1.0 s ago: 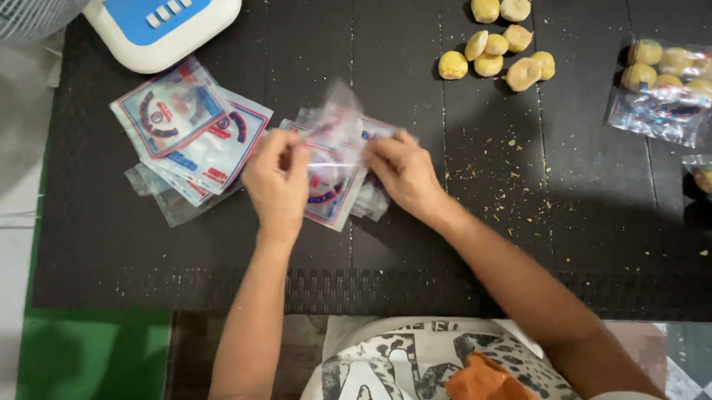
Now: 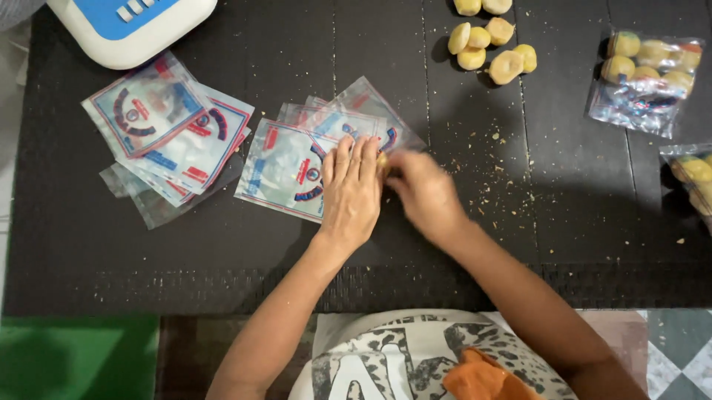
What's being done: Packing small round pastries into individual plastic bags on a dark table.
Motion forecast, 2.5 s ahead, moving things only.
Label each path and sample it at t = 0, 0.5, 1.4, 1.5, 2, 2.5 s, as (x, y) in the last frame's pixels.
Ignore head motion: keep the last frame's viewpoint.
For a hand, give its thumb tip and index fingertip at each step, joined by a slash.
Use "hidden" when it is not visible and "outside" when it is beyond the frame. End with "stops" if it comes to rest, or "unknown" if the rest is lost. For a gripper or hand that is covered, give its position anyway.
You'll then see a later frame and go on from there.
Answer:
clear plastic bag: (373, 124) (362, 119) (374, 139) (374, 138) (375, 131) (365, 152)
round yellow pastry: (478, 38) (442, 85) (391, 152) (393, 153) (387, 149) hidden
round yellow pastry: (459, 38) (459, 38) (459, 38) (464, 45) (406, 155) hidden
left hand: (375, 168)/(374, 139) (375, 164)/(378, 138) (397, 164)/(384, 133) (400, 160)/(386, 135) (387, 157)/(386, 134) (362, 162)/(380, 131)
right hand: (385, 182)/(390, 164) (453, 49)/(465, 27) (476, 53)/(477, 40) (460, 50)/(467, 28) (402, 167)/(420, 150) (380, 159)/(391, 140)

